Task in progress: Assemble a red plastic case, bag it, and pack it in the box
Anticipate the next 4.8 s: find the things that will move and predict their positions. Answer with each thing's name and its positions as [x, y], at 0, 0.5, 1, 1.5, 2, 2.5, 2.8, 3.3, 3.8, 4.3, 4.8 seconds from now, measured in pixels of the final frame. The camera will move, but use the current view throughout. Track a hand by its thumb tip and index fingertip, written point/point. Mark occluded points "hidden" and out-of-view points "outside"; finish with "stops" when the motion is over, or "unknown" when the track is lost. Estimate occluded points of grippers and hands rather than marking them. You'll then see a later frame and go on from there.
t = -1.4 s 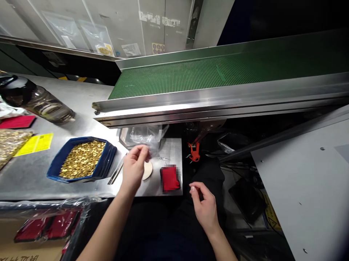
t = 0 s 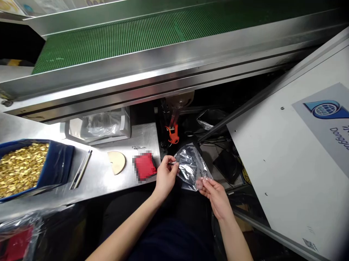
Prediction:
clear plastic bag: [191, 167] [201, 168] [205, 166] [206, 175] [191, 183] [180, 176] [166, 187] [152, 207] [141, 210] [151, 198] [162, 186]
red plastic case: [145, 166] [145, 166] [145, 166] [145, 166] [145, 166] [145, 166] [145, 166] [145, 166] [149, 165] [160, 204] [169, 198]
left hand: [178, 163]/[175, 162] [194, 177]/[198, 175] [200, 183]/[204, 176] [207, 191]/[202, 183] [183, 186]/[183, 175] [177, 180]/[166, 188] [149, 188]/[148, 192] [138, 209]/[128, 216] [133, 216]/[119, 239] [141, 199]/[138, 215] [148, 195]/[148, 201]
right hand: [203, 178]/[199, 178] [202, 177]/[202, 176] [205, 177]/[206, 173] [202, 177]/[204, 175] [188, 186]/[194, 189] [188, 183]/[189, 172] [181, 182]/[181, 178] [163, 202]/[162, 186] [153, 170]/[154, 171] [170, 222]/[167, 220] [173, 212]/[175, 213]

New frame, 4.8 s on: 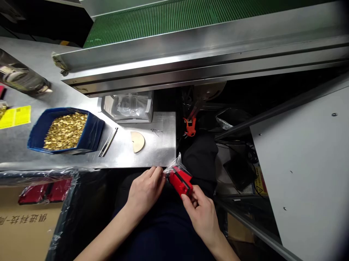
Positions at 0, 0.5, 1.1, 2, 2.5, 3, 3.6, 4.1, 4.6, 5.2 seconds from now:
clear plastic bag: [175, 170] [177, 175] [165, 179] [161, 198] [162, 200] [157, 202] [167, 189] [156, 212] [174, 194] [167, 197]
red plastic case: [181, 182] [178, 180] [171, 180] [160, 201] [161, 203] [156, 203] [166, 193] [155, 213] [173, 194] [166, 197]
left hand: [162, 175]/[161, 180] [175, 189]/[179, 189] [151, 174]/[149, 181] [160, 183]/[174, 178] [162, 173]/[175, 186] [162, 192]/[174, 176] [177, 218]/[174, 179] [155, 194]/[167, 194] [149, 229]/[164, 208] [160, 204]/[165, 182]
right hand: [183, 195]/[184, 197] [180, 192]/[180, 194] [178, 193]/[172, 191] [178, 178]/[174, 172] [175, 188]/[169, 189] [175, 189]/[172, 190] [173, 194]/[176, 196] [155, 242]/[152, 234] [170, 180]/[171, 182] [166, 193]/[167, 193]

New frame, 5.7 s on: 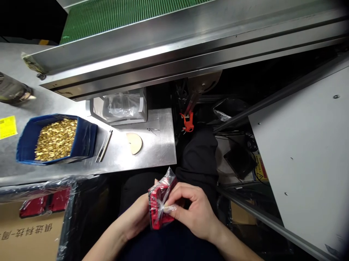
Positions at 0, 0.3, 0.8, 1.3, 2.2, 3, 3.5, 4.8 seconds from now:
clear plastic bag: [162, 201] [154, 192] [183, 223] [169, 207] hidden [34, 260] [36, 252] [24, 251]
red plastic case: [161, 204] [154, 193] [181, 221] [167, 209] hidden [34, 260] [36, 252] [24, 251]
left hand: [163, 181]/[173, 196] [142, 175]/[157, 165] [176, 237]/[182, 199] [164, 213]/[166, 198] unknown
right hand: [165, 212]/[167, 212] [169, 206]/[165, 206] [173, 209]/[177, 217] [194, 193]/[171, 194] [153, 199]/[151, 199] [147, 207]/[148, 206] [145, 207]/[146, 207] [190, 148]/[188, 148]

